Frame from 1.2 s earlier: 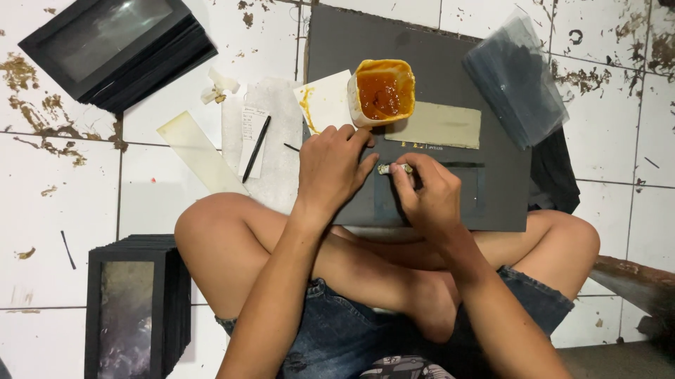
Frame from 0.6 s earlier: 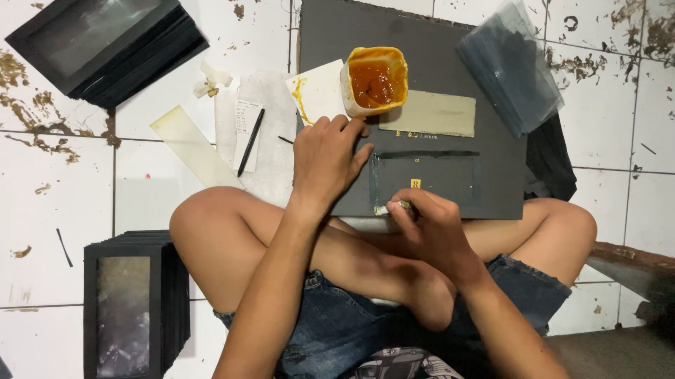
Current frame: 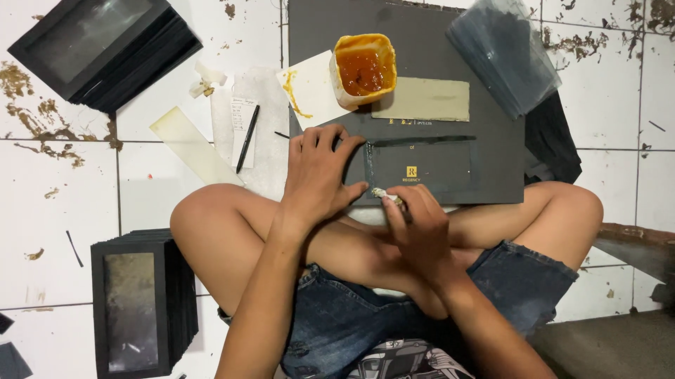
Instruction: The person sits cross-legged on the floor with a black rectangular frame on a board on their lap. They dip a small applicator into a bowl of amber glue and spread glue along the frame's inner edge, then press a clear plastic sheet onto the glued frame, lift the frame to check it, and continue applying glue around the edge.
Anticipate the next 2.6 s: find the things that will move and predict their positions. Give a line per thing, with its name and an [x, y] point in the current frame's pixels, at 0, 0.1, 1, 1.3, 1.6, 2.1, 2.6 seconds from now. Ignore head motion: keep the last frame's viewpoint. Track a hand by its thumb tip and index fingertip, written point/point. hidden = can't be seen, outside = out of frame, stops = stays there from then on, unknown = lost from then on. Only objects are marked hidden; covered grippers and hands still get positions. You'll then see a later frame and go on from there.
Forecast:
small white glue applicator: [387, 196] [388, 195] [396, 74] [351, 70] [383, 68] [440, 166] [401, 202]
left hand: [364, 186]/[361, 141] [363, 187]/[360, 140] [364, 196]/[359, 139] [361, 195]/[358, 136] [360, 196]/[359, 135] [366, 199]/[365, 140] [363, 200]/[362, 142]
right hand: [386, 199]/[386, 194] [388, 198]/[388, 194] [408, 80]/[409, 68] [352, 60]/[357, 56] [392, 56]/[394, 58] [460, 153]/[453, 151] [396, 205]/[404, 198]

